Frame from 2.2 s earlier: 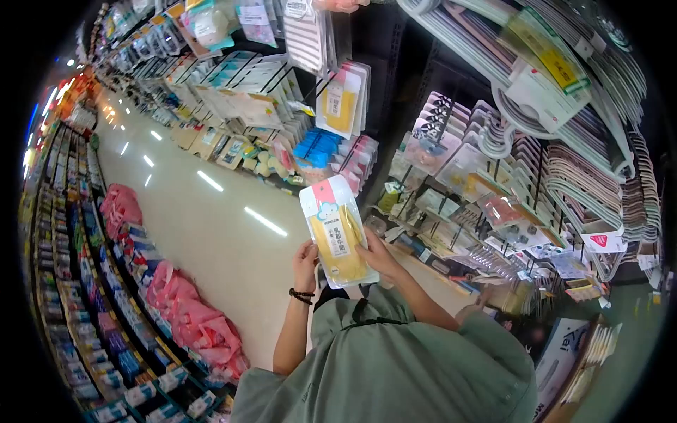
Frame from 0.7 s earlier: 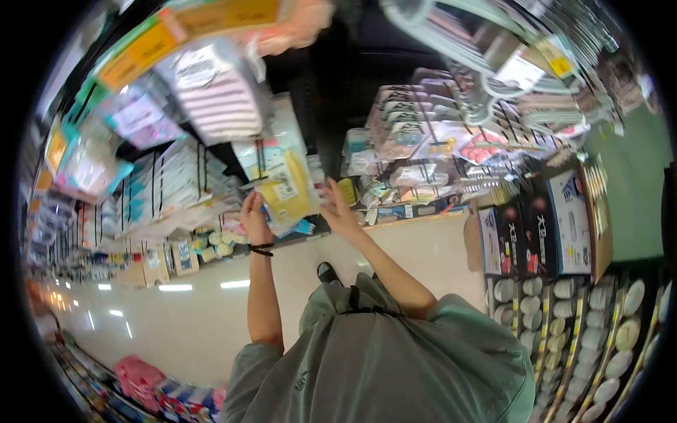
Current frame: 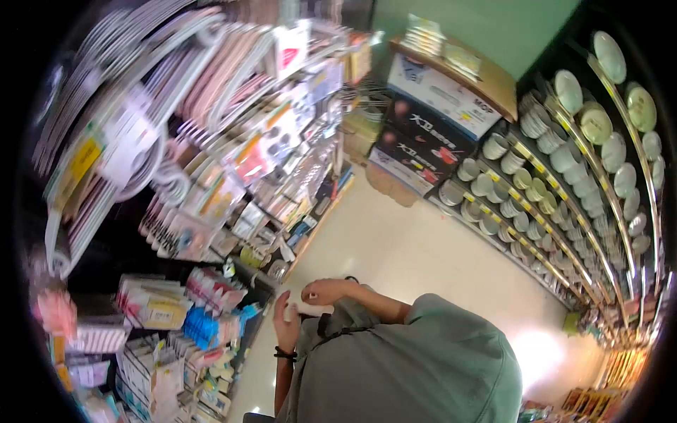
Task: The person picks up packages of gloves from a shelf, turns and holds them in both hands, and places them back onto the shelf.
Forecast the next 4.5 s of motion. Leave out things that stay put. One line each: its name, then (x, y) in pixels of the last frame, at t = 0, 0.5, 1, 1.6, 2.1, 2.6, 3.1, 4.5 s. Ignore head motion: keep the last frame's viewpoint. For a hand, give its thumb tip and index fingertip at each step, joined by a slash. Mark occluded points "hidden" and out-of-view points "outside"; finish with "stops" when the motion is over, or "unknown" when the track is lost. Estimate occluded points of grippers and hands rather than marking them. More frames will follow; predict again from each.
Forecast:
yellow glove package with pink stripe: (462, 59) (462, 59) (462, 59) (462, 59) (462, 59) (454, 94) (416, 155) (239, 338)
left hand: (294, 305)/(289, 293) (371, 255)/(370, 250) (440, 175)/(444, 167) (463, 72)/(461, 64) (467, 67)/(461, 64) (442, 107)/(439, 106) (423, 198)/(407, 198) (277, 361)/(275, 360)
right hand: (309, 304)/(305, 300) (432, 220)/(423, 216) (453, 180)/(446, 178) (475, 97)/(468, 93) (476, 83)/(470, 77) (462, 99)/(451, 96) (439, 149)/(417, 149) (228, 307)/(221, 309)

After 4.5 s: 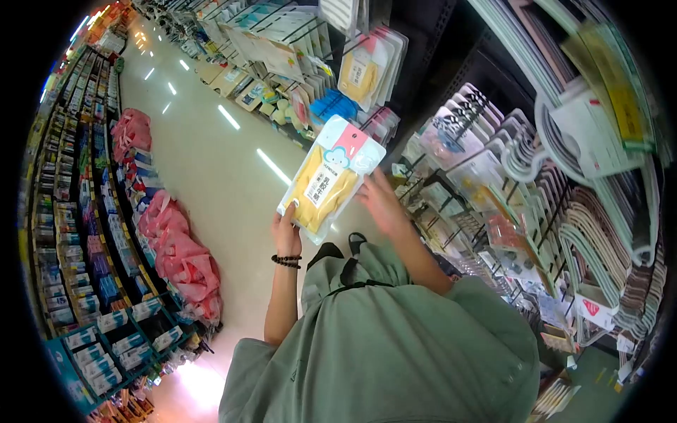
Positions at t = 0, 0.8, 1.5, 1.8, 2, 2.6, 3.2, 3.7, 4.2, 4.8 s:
yellow glove package with pink stripe: (328, 180) (322, 100) (328, 97) (325, 93) (324, 93) (345, 89) (358, 75) stops
left hand: (291, 205)/(292, 200) (304, 120)/(311, 119) (310, 123)/(317, 121) (305, 122)/(311, 119) (302, 121)/(308, 117) (320, 109)/(323, 106) (390, 275)/(412, 271) (426, 357)/(435, 361) (463, 410)/(466, 411) outside
right hand: (366, 175)/(363, 161) (339, 94)/(340, 92) (347, 86)/(346, 87) (346, 86)/(346, 86) (347, 86)/(347, 86) (355, 113)/(368, 105) (408, 277)/(402, 256) outside outside outside

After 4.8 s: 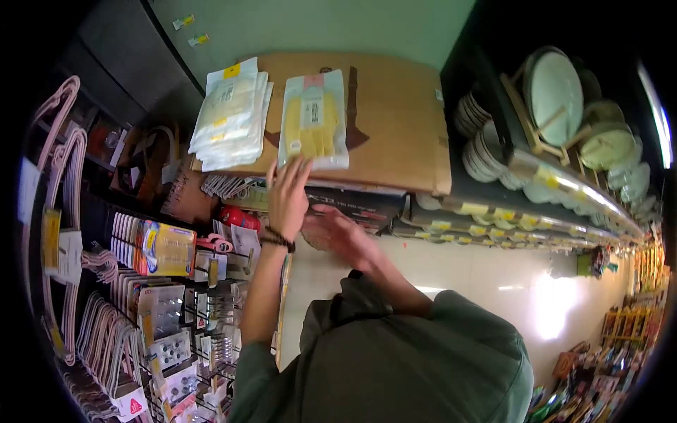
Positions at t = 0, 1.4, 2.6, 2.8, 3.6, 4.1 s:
yellow glove package with pink stripe: (313, 118) (304, 383) outside outside outside outside
left hand: (297, 182)/(309, 159) (327, 412)/(315, 413) outside outside outside outside
right hand: (331, 215)/(316, 210) (341, 390)/(324, 392) outside outside outside outside

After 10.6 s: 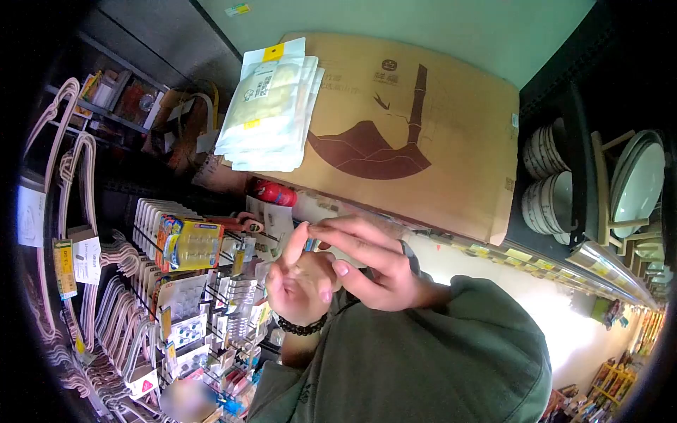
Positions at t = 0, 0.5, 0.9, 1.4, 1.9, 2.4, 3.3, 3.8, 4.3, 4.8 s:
left hand: (263, 264)/(301, 215) (274, 277)/(307, 219) (291, 289)/(316, 224) (304, 301)/(329, 229) (340, 300)/(334, 229) (327, 297)/(326, 227) (320, 264)/(312, 254) (323, 242)/(318, 231) (288, 227)/(288, 220) (319, 219)/(314, 204)
right hand: (336, 262)/(318, 229) (346, 263)/(329, 228) (353, 262)/(340, 228) (366, 264)/(354, 238) (376, 266)/(366, 233) (366, 265)/(359, 230) (364, 270)/(329, 257) (349, 256)/(319, 240) (361, 244)/(320, 223) (350, 228)/(316, 212)

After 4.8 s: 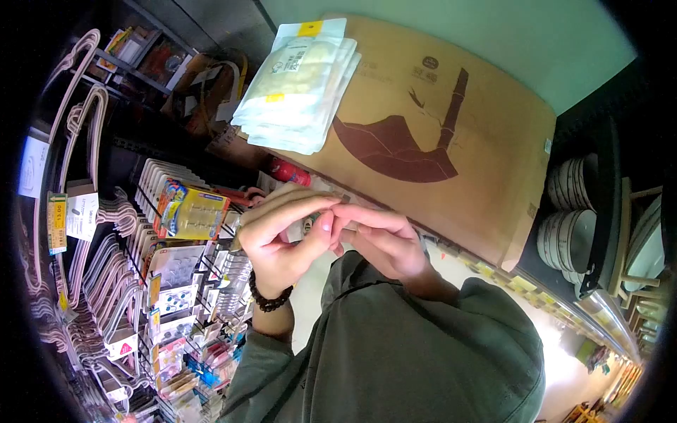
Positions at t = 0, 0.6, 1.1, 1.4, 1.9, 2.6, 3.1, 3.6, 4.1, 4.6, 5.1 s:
white glove package with yellow stripe: (290, 72) (290, 72) (290, 72) (290, 72) (290, 72) (292, 70) (343, 212) (272, 380) (286, 419) outside (226, 421)
left hand: (333, 215)/(330, 197) (313, 212)/(316, 196) (299, 215)/(296, 204) (289, 218)/(281, 205) (261, 140)/(243, 115) (294, 116)/(301, 98) (327, 354)/(320, 344) (269, 413)/(255, 411) outside outside outside
right hand: (365, 230)/(330, 206) (349, 230)/(321, 208) (340, 248)/(314, 211) (342, 246)/(309, 211) (338, 186)/(304, 162) (326, 166)/(296, 153) (336, 289)/(311, 260) (288, 408)/(277, 400) outside outside outside

